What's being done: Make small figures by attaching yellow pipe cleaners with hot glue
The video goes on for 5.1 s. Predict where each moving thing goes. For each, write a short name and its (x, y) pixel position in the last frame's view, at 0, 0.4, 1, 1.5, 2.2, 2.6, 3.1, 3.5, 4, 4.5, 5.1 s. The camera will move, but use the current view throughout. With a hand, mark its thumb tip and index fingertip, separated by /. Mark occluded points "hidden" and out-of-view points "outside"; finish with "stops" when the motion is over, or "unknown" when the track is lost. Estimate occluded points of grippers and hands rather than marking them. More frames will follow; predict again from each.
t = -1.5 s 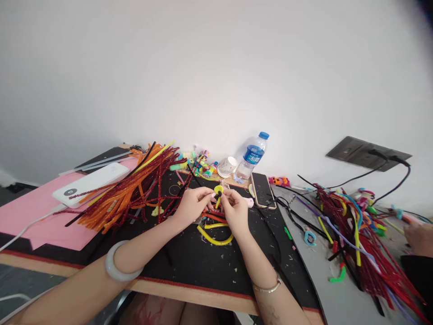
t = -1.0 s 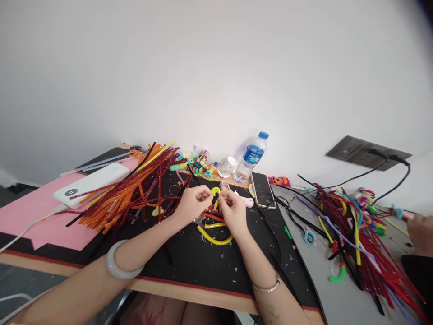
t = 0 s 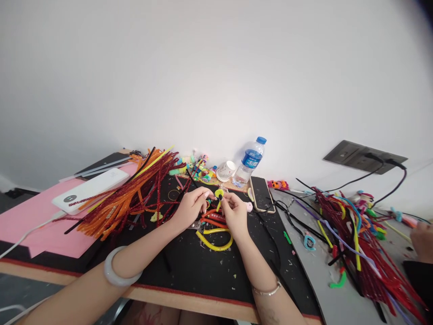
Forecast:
coiled yellow pipe cleaner: (219, 194) (217, 195) (214, 196) (213, 195) (218, 208) (210, 192) (208, 192) (208, 191) (208, 191) (207, 191) (205, 188)
pink hot glue gun: (245, 204) (245, 204) (245, 204) (245, 204) (245, 204) (227, 200) (227, 200) (237, 190) (236, 195) stops
left hand: (208, 193)/(214, 198) (211, 197)/(215, 187) (213, 197)/(214, 192) (212, 195)/(211, 192) (219, 208)/(219, 205) (210, 193)/(207, 187) (208, 192)/(207, 188) (207, 191)/(207, 188) (207, 191)/(206, 187) stops
right hand: (222, 198)/(220, 198) (220, 200)/(218, 200) (225, 197)/(225, 194) (225, 197)/(225, 193) (231, 193)/(232, 201) (237, 204)/(235, 193) (235, 211)/(231, 195) (236, 197)/(236, 189) (229, 200)/(231, 204) (229, 199)/(231, 204) (227, 202)/(231, 207)

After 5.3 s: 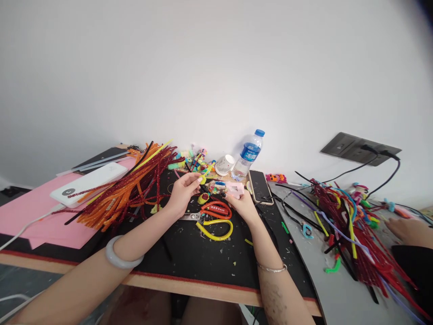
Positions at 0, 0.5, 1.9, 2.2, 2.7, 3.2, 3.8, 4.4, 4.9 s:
coiled yellow pipe cleaner: (203, 180) (210, 186) (208, 185) (209, 186) (211, 186) (212, 187) stops
left hand: (203, 180)/(202, 177) (210, 186)/(209, 183) (208, 185)/(208, 182) (208, 185)/(209, 183) (210, 187)/(210, 184) (211, 187)/(211, 184) (211, 188)/(209, 180) (212, 188)/(211, 182) (209, 185)/(209, 180)
right hand: (225, 195)/(224, 194) (235, 199)/(233, 184) (218, 195)/(213, 195) (217, 196)/(211, 196) (216, 197)/(211, 197) (216, 196)/(212, 200) (215, 192)/(214, 198) stops

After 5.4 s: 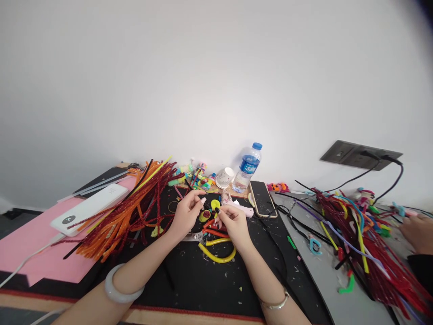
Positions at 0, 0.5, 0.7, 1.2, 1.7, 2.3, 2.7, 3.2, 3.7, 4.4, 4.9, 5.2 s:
coiled yellow pipe cleaner: (215, 205) (215, 205) (215, 205) (213, 207) (212, 205) (213, 207) (213, 208) (212, 206) (214, 210) (206, 200) stops
left hand: (204, 199)/(206, 195) (201, 197)/(204, 194) (200, 196)/(200, 190) (211, 209)/(216, 199) (211, 206)/(212, 199) (213, 208)/(212, 202) (213, 209)/(212, 202) (213, 207)/(212, 202) (214, 211)/(215, 209) (207, 200)/(206, 197) stops
right hand: (218, 211)/(217, 217) (218, 210)/(217, 216) (218, 210)/(217, 217) (216, 211)/(216, 218) (217, 212)/(215, 214) (222, 210)/(220, 205) (223, 208)/(222, 208) (222, 209)/(219, 207) (225, 206)/(224, 211) (239, 212)/(234, 197) (238, 211)/(238, 198) (229, 208)/(230, 206)

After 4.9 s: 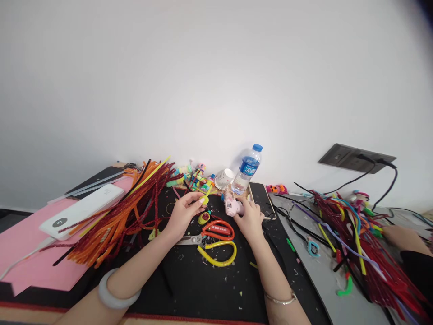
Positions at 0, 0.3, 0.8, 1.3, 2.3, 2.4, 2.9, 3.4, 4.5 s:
right hand: (237, 213)/(237, 199) (228, 210)/(229, 208) (225, 213)/(225, 204) (225, 212)/(225, 203) (224, 213)/(225, 209) (224, 214)/(224, 209) (225, 213)/(225, 203) (225, 212)/(224, 202) (223, 214)/(222, 206)

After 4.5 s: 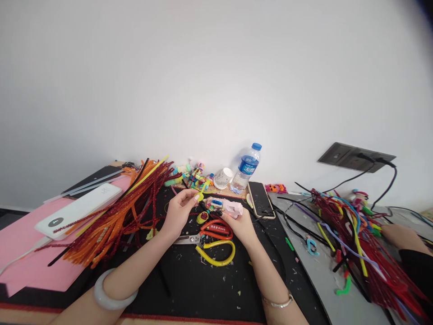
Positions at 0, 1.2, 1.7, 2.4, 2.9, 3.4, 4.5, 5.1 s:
coiled yellow pipe cleaner: (200, 197) (200, 197) (201, 197) (203, 199) (202, 199) (210, 209) (207, 206) (209, 204)
left hand: (199, 197)/(199, 193) (199, 197)/(198, 194) (199, 197)/(199, 194) (203, 200)/(202, 197) (202, 198)/(201, 197) (209, 208)/(211, 206) (208, 204)/(208, 202) (207, 204)/(208, 202)
right hand: (222, 213)/(221, 205) (223, 214)/(222, 206) (223, 214)/(222, 204) (224, 211)/(223, 201) (235, 210)/(233, 198) (228, 211)/(222, 194) (219, 212)/(215, 217) (217, 214)/(213, 219)

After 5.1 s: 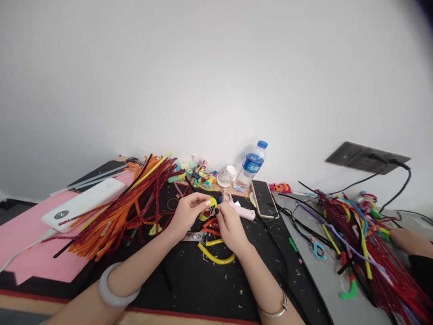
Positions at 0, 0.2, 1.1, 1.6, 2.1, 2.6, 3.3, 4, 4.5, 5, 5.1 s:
coiled yellow pipe cleaner: (212, 202) (212, 203) (213, 204) (213, 203) (215, 205) (216, 206) (216, 208) stops
right hand: (220, 212)/(216, 217) (219, 212)/(215, 218) (217, 212)/(213, 220) (217, 212)/(212, 219) (216, 212)/(213, 216) (216, 213)/(221, 205) (217, 214)/(218, 203) (217, 214)/(217, 204) (217, 214)/(216, 206) (217, 214)/(216, 209) (217, 213)/(216, 210)

